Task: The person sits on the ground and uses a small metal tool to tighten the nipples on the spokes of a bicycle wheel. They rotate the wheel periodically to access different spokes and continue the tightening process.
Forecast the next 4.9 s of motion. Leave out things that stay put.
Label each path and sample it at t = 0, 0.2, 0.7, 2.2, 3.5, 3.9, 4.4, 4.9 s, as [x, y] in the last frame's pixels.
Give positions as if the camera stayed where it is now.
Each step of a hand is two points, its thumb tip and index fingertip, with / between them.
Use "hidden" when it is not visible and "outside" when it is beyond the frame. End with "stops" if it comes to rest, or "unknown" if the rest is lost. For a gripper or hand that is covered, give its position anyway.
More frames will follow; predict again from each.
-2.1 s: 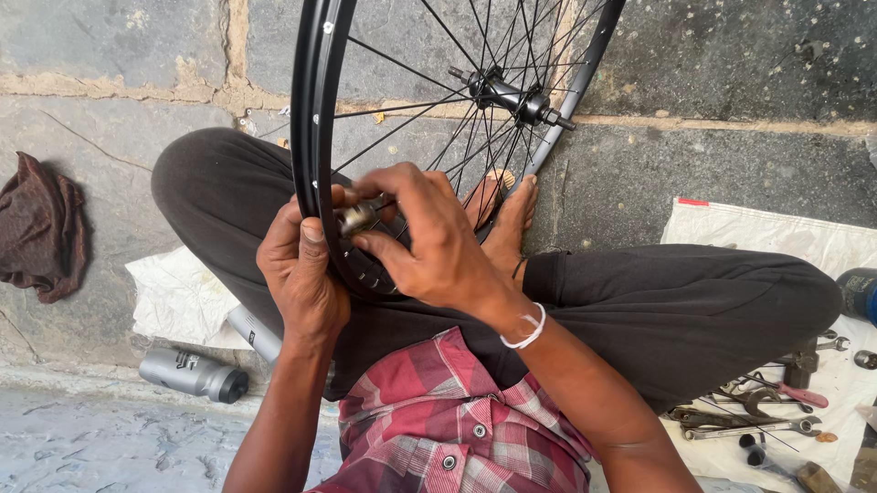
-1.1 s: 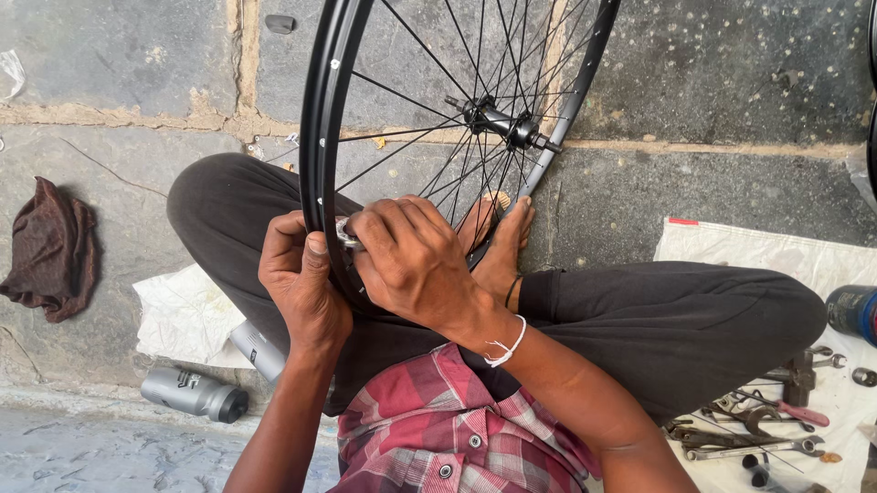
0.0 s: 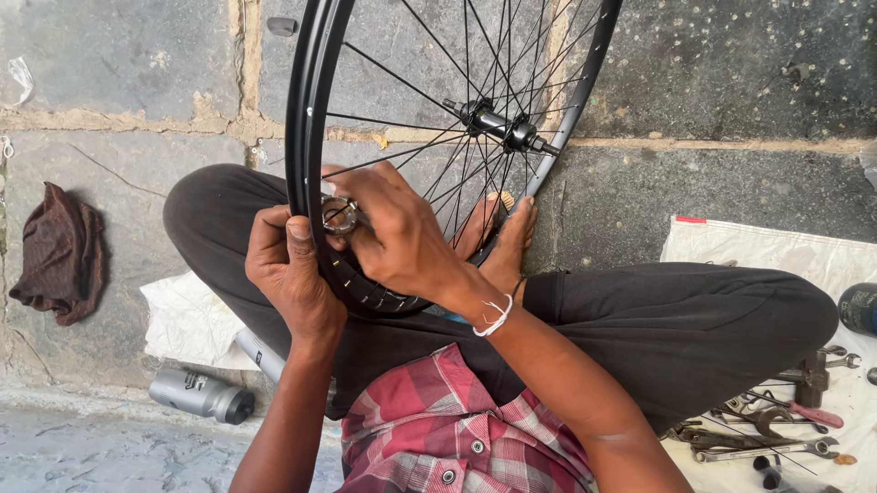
black spoked bicycle wheel: [493, 125] [488, 114] [438, 134] [444, 124] [479, 118] [484, 120] [473, 122] [469, 120]
small round metal spoke wrench: [338, 215] [337, 215] [379, 209] [363, 180] [328, 209] [337, 212] [336, 207] [386, 200]
left hand: [299, 224]/[309, 222] [294, 217]/[308, 213] [286, 182]/[333, 212] [303, 187]/[340, 221] [302, 208]/[316, 209] [306, 207]/[319, 198] [268, 200]/[304, 181] [313, 207]/[349, 224]
right hand: [353, 221]/[333, 177] [351, 240]/[334, 200] [372, 234]/[397, 186] [361, 201]/[369, 162] [343, 246]/[327, 186] [342, 214]/[345, 201] [335, 221]/[341, 200] [379, 215]/[380, 186]

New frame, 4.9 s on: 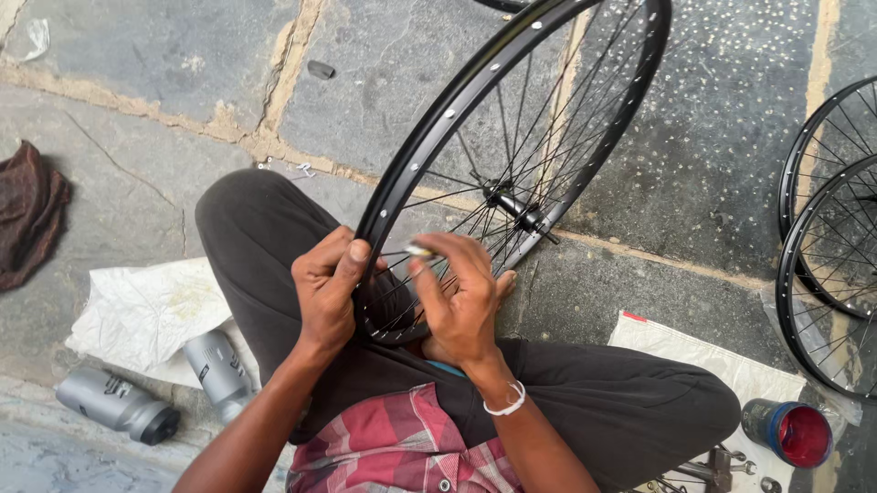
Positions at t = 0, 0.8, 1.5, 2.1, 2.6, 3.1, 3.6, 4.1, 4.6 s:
black spoked bicycle wheel: [511, 205] [511, 205] [518, 207] [516, 209] [506, 200] [499, 199] [481, 204] [515, 202] [514, 205]
small round metal spoke wrench: [421, 252] [382, 249] [388, 250] [380, 249] [412, 237] [390, 242] [407, 227] [389, 236] [388, 233]
left hand: [361, 244]/[379, 265] [357, 229]/[367, 229] [356, 242]/[358, 246] [352, 229]/[359, 228] [365, 228]/[371, 263] [359, 238]/[374, 235] [343, 175]/[345, 222] [361, 226]/[368, 238] [360, 224]/[363, 238]
right hand: [411, 264]/[418, 238] [376, 274]/[389, 250] [389, 272]/[379, 227] [381, 270]/[382, 240] [404, 249]/[412, 218] [389, 248]/[398, 221] [398, 235]/[407, 222] [393, 270]/[389, 217] [390, 272]/[384, 215]

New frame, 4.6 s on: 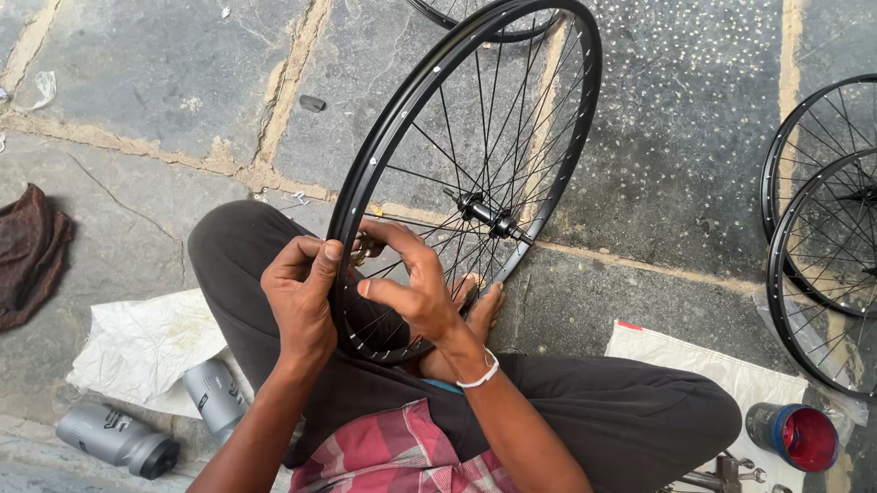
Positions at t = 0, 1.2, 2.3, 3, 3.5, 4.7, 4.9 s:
small round metal spoke wrench: [362, 246] [363, 271] [383, 215] [357, 248] [364, 234] [369, 246] [367, 251]
left hand: [335, 240]/[340, 254] [333, 261]/[346, 277] [327, 221]/[335, 238] [330, 231]/[340, 237] [327, 213]/[340, 210] [341, 243]/[354, 241] [334, 226]/[343, 234]
right hand: [366, 284]/[358, 229] [375, 275]/[368, 260] [374, 229]/[384, 203] [363, 247]/[356, 215] [364, 250]/[363, 225] [374, 273]/[368, 230] [365, 256]/[366, 237]

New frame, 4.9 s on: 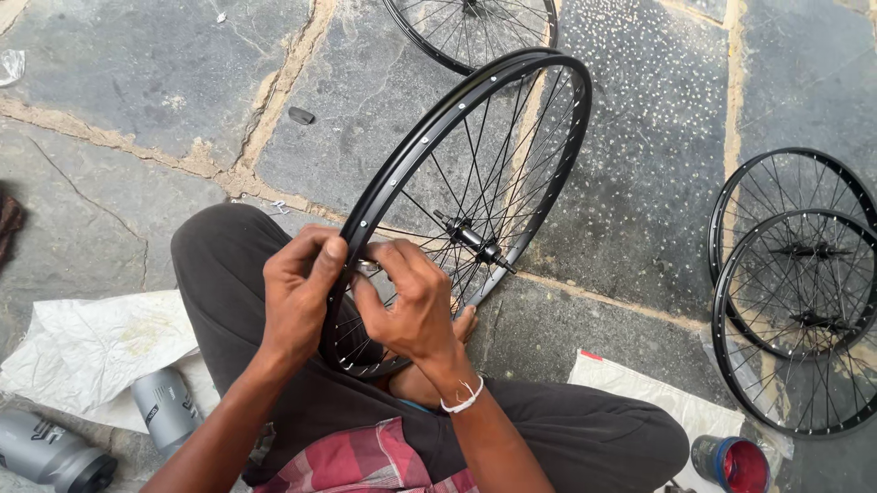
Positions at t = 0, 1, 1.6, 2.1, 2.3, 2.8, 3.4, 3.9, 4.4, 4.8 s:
small round metal spoke wrench: [367, 266] [368, 272] [419, 275] [352, 283] [363, 283] [369, 262] [355, 244] [364, 253] [360, 248] [416, 240]
left hand: [337, 239]/[344, 247] [344, 267]/[348, 256] [343, 226]/[347, 267] [327, 272]/[336, 282] [330, 275]/[341, 277] [309, 225]/[323, 248] [326, 232]/[333, 235] [340, 239]/[350, 242] [338, 236]/[339, 231] [354, 187]/[359, 227]
right hand: [364, 270]/[367, 252] [365, 278]/[373, 239] [409, 291]/[432, 269] [360, 309]/[362, 265] [362, 293]/[372, 261] [368, 278]/[378, 267] [363, 256]/[358, 235] [355, 255]/[371, 234] [353, 265]/[367, 234] [407, 257]/[422, 242]

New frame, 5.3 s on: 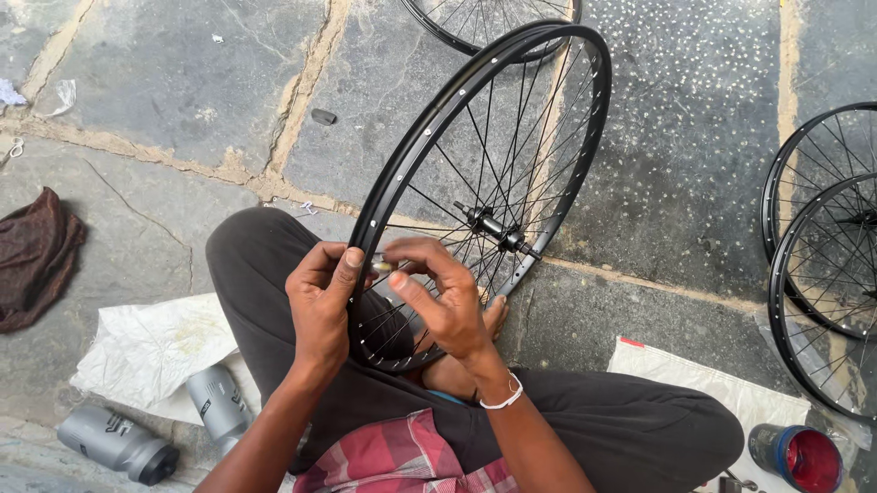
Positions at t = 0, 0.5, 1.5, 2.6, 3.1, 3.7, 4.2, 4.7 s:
small round metal spoke wrench: [381, 267] [379, 266] [382, 268] [375, 272] [372, 273] [399, 237] [395, 242] [368, 255]
left hand: [355, 253]/[363, 255] [353, 243]/[360, 244] [355, 263]/[362, 253] [350, 264]/[361, 277] [348, 257]/[357, 259] [347, 240]/[353, 275] [342, 240]/[360, 270] [344, 237]/[348, 242]
right hand: [391, 279]/[386, 253] [373, 284]/[383, 260] [382, 274]/[389, 239] [386, 300]/[380, 258] [370, 296]/[379, 271] [392, 254]/[404, 226] [379, 258]/[399, 227] [373, 275]/[367, 228]

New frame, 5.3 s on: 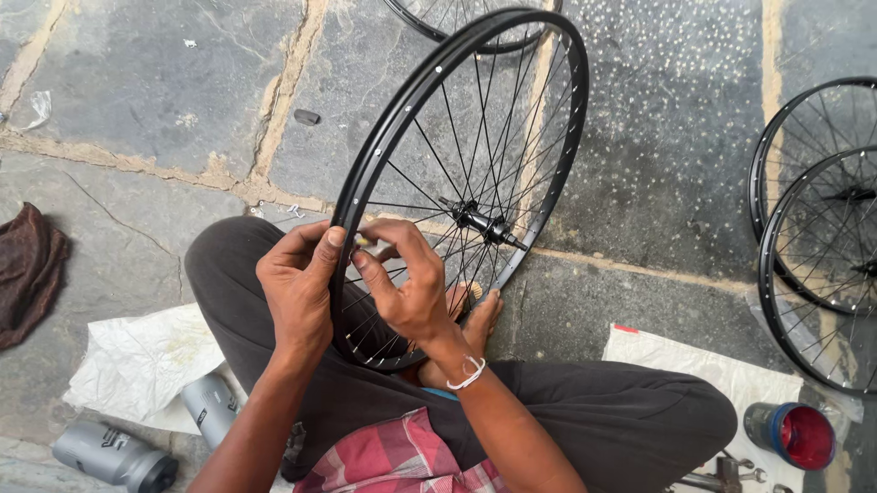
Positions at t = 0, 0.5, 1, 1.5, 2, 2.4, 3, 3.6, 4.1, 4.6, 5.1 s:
black spoked bicycle wheel: [478, 220] [464, 241] [475, 221] [476, 220] [482, 222] [482, 224] [482, 225] [478, 220] [473, 225] [484, 217] [481, 218]
small round metal spoke wrench: [364, 240] [407, 247] [360, 271] [357, 276] [379, 263] [358, 271] [364, 270] [369, 260] [372, 264] [399, 273] [362, 284]
left hand: [334, 235]/[341, 227] [349, 209]/[358, 250] [333, 259]/[343, 267] [328, 253]/[334, 251] [337, 263]/[353, 289] [329, 262]/[334, 269] [336, 263]/[337, 260] [340, 302]/[331, 271] [327, 191]/[336, 238] [352, 284]/[365, 302] [332, 274]/[346, 282]
right hand: [358, 255]/[365, 231] [392, 264]/[420, 236] [370, 291]/[366, 260] [354, 292]/[358, 265] [373, 281]/[375, 247] [369, 282]/[363, 261] [356, 284]/[365, 258] [362, 282]/[375, 258] [370, 285]/[378, 263] [404, 288]/[408, 264] [377, 306]/[369, 265]

